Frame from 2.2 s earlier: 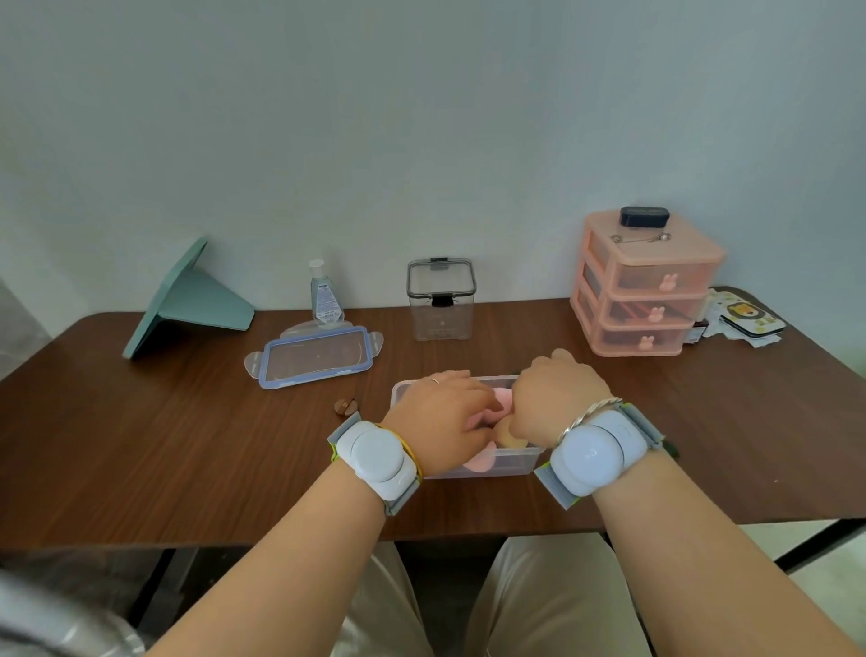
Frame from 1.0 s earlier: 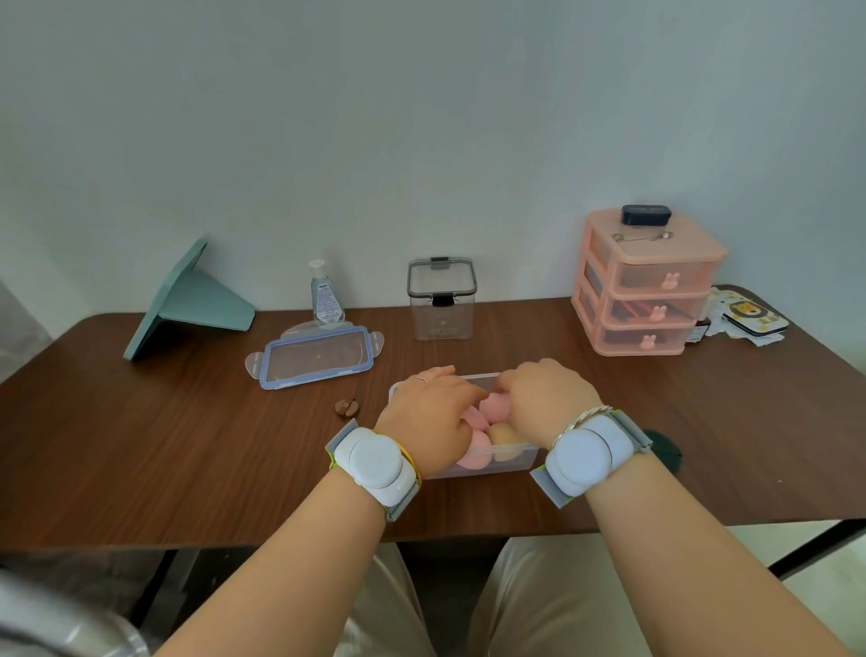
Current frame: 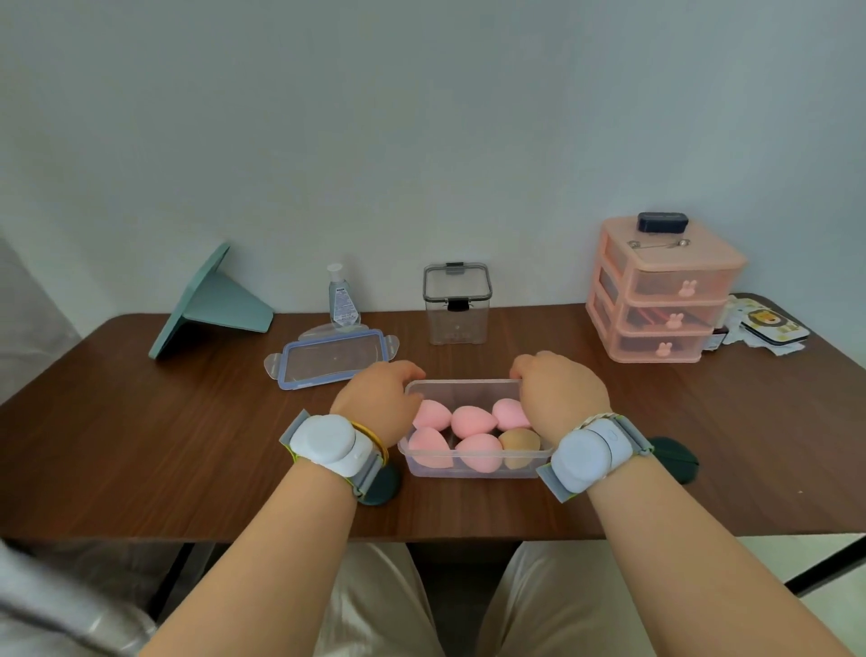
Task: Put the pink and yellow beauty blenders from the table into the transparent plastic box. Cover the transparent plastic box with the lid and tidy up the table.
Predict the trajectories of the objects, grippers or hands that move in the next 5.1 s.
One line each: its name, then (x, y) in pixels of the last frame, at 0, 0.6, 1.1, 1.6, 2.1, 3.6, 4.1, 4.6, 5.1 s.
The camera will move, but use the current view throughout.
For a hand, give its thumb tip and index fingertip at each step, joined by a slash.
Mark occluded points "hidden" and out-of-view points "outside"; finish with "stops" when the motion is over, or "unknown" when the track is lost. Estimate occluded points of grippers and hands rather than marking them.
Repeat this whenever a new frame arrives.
blue-rimmed clear lid: (333, 358) (333, 358) (327, 355) (324, 324) (365, 318) (475, 407) (470, 412) stops
left hand: (416, 384)/(423, 366) (323, 367)/(329, 349) (317, 377)/(324, 376) (287, 325)/(288, 328) (329, 286)/(319, 258) (404, 396)/(396, 404) (408, 410)/(407, 421) (413, 396)/(420, 343) (444, 396)/(441, 394)
right hand: (529, 384)/(518, 371) (406, 338)/(403, 335) (378, 353)/(380, 360) (353, 339)/(347, 293) (408, 298)/(403, 290) (523, 364)/(534, 370) (519, 370)/(531, 375) (516, 372)/(515, 354) (468, 376)/(472, 374)

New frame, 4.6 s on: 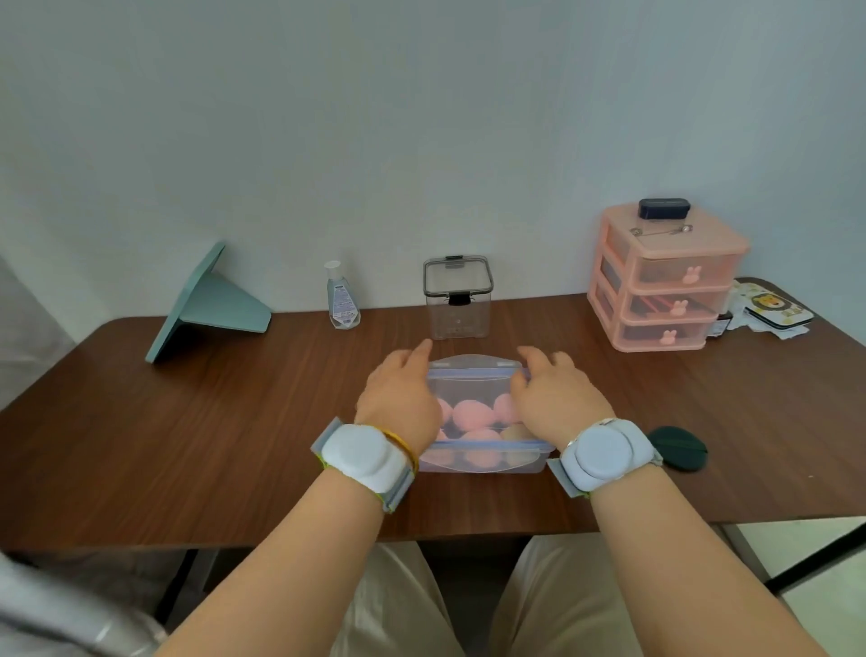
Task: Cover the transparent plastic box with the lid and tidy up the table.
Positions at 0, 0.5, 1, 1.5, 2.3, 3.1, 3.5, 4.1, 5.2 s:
clear rectangular plastic box: (480, 431) (480, 431) (480, 431) (480, 431) (474, 407) (458, 402) (466, 425) (464, 423) (475, 406)
blue-rimmed clear lid: (478, 408) (473, 409) (470, 411) (467, 403) (471, 395) (455, 391) (465, 402) (463, 411) (475, 390)
yellow beauty blender: (518, 444) hidden hidden hidden hidden (499, 404) hidden hidden hidden
pink beauty blender: (507, 408) hidden hidden hidden hidden (490, 385) hidden hidden (511, 396)
pink beauty blender: (472, 416) (472, 416) (472, 416) (472, 416) (462, 406) hidden hidden hidden (475, 391)
left hand: (417, 392)/(422, 338) (448, 392)/(445, 389) (459, 375)/(455, 363) (464, 472)/(457, 352) (473, 436)/(471, 351) (480, 428)/(482, 358) (465, 394)/(483, 374) (445, 380)/(405, 358) (447, 364)/(414, 361)
right hand: (521, 365)/(519, 346) (472, 370)/(476, 368) (468, 368)/(476, 375) (454, 456)/(455, 355) (462, 444)/(494, 340) (473, 427)/(513, 386) (456, 368)/(475, 332) (463, 375)/(492, 372) (472, 399)/(541, 334)

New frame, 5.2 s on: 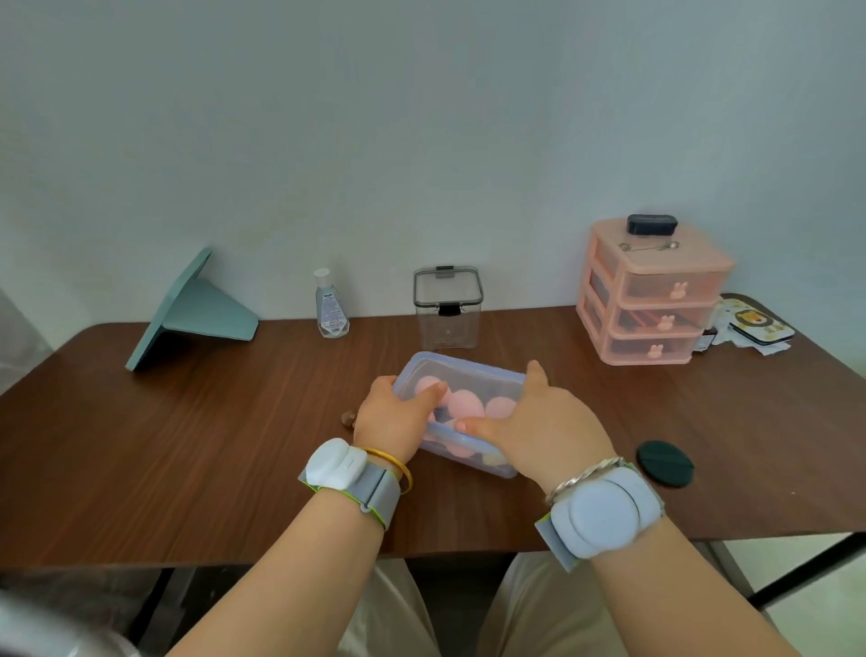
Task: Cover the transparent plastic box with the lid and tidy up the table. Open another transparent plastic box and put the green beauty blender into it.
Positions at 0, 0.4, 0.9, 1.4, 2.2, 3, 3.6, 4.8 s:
clear rectangular plastic box: (464, 420) (541, 331) (545, 338) (545, 321) (539, 303) stops
blue-rimmed clear lid: (464, 404) (541, 317) (547, 325) (546, 308) (540, 290) stops
tall clear square container: (448, 313) (448, 313) (448, 313) (448, 313) (448, 313) (443, 315) (439, 383) (441, 427)
gray square lid with black clips: (448, 287) (448, 287) (448, 287) (448, 287) (448, 287) (443, 298) (433, 363) (438, 388)
pink beauty blender: (501, 410) (567, 327) (570, 333) (567, 317) (559, 300) stops
pink beauty blender: (464, 405) (535, 328) (541, 337) (537, 322) (532, 305) stops
left hand: (437, 377)/(404, 373) (536, 334)/(493, 306) (530, 340)/(503, 318) (524, 360)/(521, 308) (526, 345)/(516, 294) (486, 317)/(457, 296) (469, 379)/(449, 384) (475, 384)/(467, 363)
right hand: (461, 413)/(531, 348) (537, 348)/(585, 307) (550, 353)/(584, 318) (553, 359)/(567, 313) (544, 352)/(561, 297) (498, 352)/(500, 326) (473, 345)/(477, 334) (471, 354)/(460, 387)

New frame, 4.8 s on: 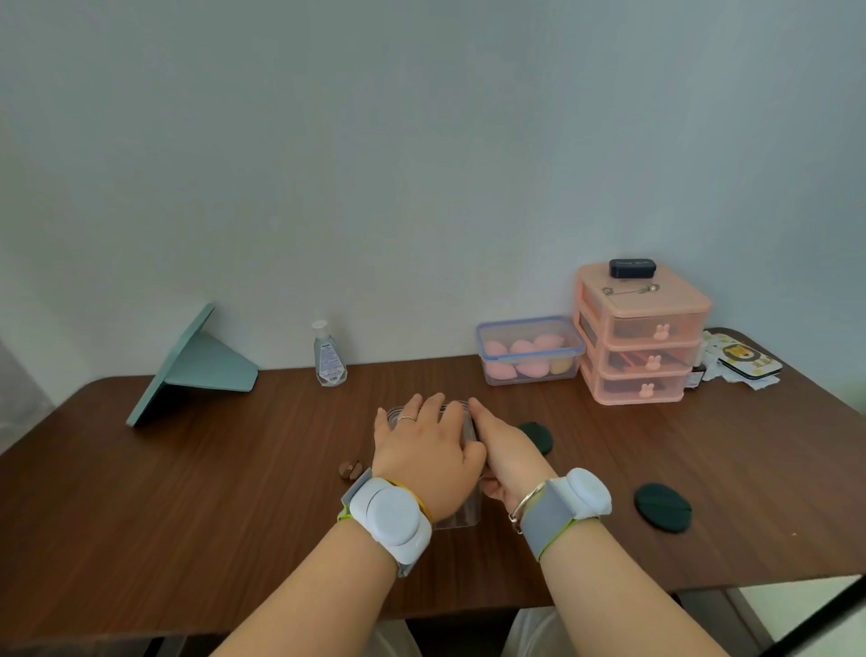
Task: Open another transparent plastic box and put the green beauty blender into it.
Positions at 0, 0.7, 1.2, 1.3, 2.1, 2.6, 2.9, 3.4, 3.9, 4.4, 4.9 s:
gray square lid with black clips: (432, 436) (435, 442) (429, 442) (429, 441) (429, 443) (430, 425) (402, 391) (302, 413) (277, 419) (276, 444) (281, 450)
left hand: (467, 432)/(460, 410) (416, 417)/(395, 390) (389, 450)/(392, 448) (391, 447)/(394, 445) (397, 441)/(388, 439) (392, 417)/(387, 420) (359, 384)/(356, 376) (273, 376)/(294, 383) (266, 422)/(267, 424) (276, 456)/(268, 455) (296, 465)/(239, 438)
right hand: (463, 400)/(454, 433) (450, 404)/(480, 423) (386, 414)/(391, 401) (389, 413)/(390, 398) (447, 392)/(474, 402) (454, 384)/(478, 396) (447, 364)/(444, 361) (349, 423)/(330, 408) (348, 407)/(322, 370) (349, 400)/(347, 391) (364, 405)/(365, 395)

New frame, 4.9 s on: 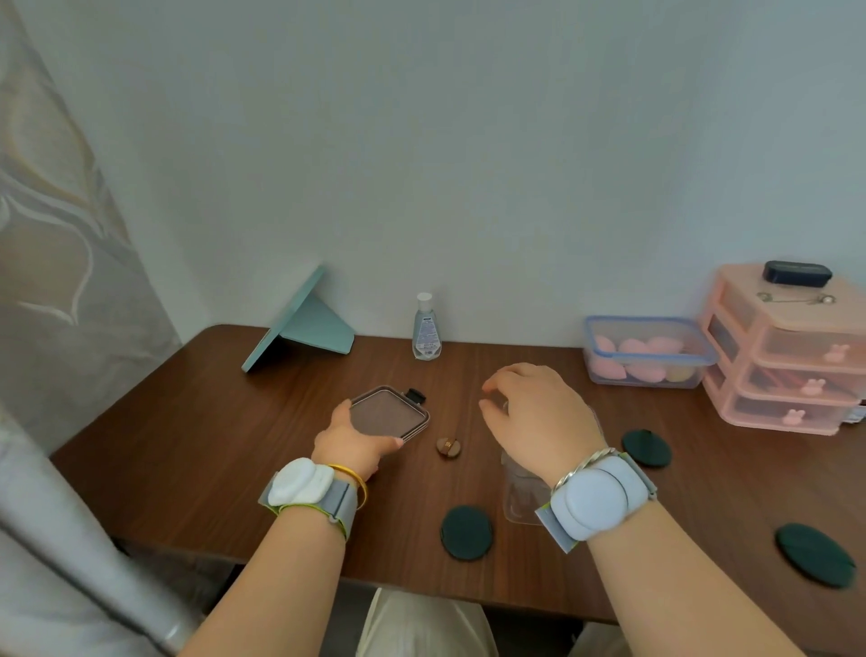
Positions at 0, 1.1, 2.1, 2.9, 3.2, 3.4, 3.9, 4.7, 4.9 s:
tall clear square container: (548, 467) (538, 419) (522, 417) (485, 390) (504, 410) (488, 404) (401, 390) (443, 415) (462, 424)
round dark green puff: (467, 532) (467, 532) (465, 533) (518, 397) (506, 429) (492, 435) (410, 423) (452, 458) (471, 469)
small brown puff: (448, 447) (448, 447) (448, 447) (448, 447) (448, 447) (448, 447) (448, 447) (447, 401) (468, 422)
left hand: (397, 434)/(343, 399) (374, 434)/(346, 416) (500, 441)/(483, 434) (433, 431)/(438, 421) (438, 436)/(453, 417) (443, 400)/(445, 390) (351, 390)/(355, 395) (407, 413)/(405, 414) (423, 416)/(426, 420)
right hand: (483, 387)/(480, 377) (529, 428)/(516, 418) (460, 514)/(461, 477) (518, 380)/(523, 366) (519, 406)/(517, 408) (503, 386)/(501, 390) (458, 432)/(457, 417) (450, 392)/(443, 379) (475, 408)/(471, 400)

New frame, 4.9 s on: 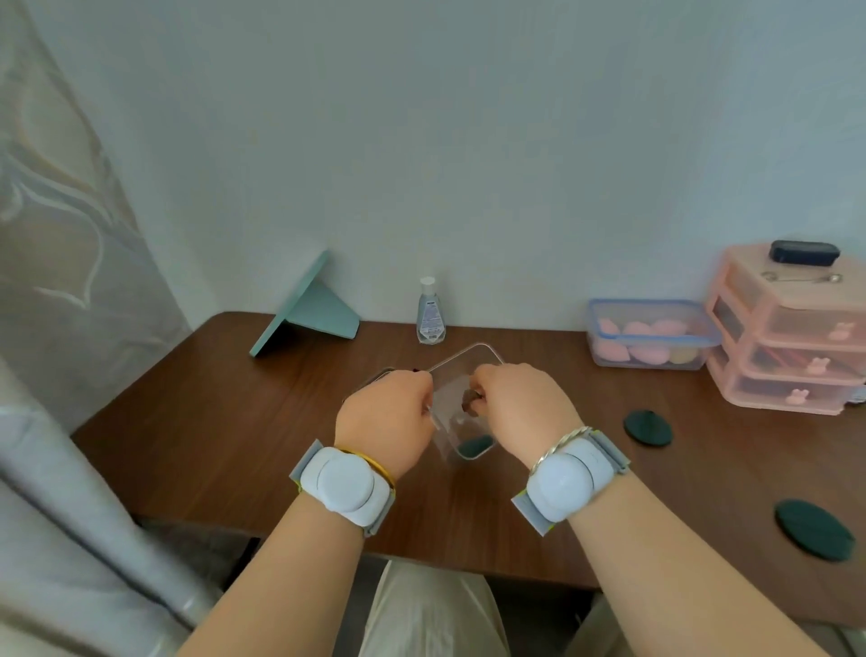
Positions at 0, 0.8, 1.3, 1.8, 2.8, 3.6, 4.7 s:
tall clear square container: (464, 402) (476, 409) (522, 405) (576, 400) (566, 407) (673, 428) (689, 450)
round dark green puff: (474, 446) (469, 425) (522, 434) (569, 431) (563, 443) (664, 467) (686, 491)
small brown puff: (471, 401) (515, 418) (545, 430) (592, 426) hidden hidden hidden
dark green teardrop puff: (648, 428) (648, 428) (647, 426) (647, 424) (582, 425) (697, 452) (723, 477)
large dark green oval puff: (815, 530) (815, 530) (815, 530) (815, 530) (815, 530) hidden (736, 441)
left hand: (426, 395)/(430, 399) (448, 399)/(450, 400) (484, 400)/(486, 399) (536, 390)/(533, 393) (531, 395)/(528, 400) (621, 409)/(618, 416) (647, 435)/(645, 436)
right hand: (478, 388)/(474, 380) (477, 390)/(461, 366) (584, 354)/(569, 336) (642, 414)/(642, 395) (582, 378)/(570, 375) (795, 479)/(785, 466) (736, 405)/(735, 387)

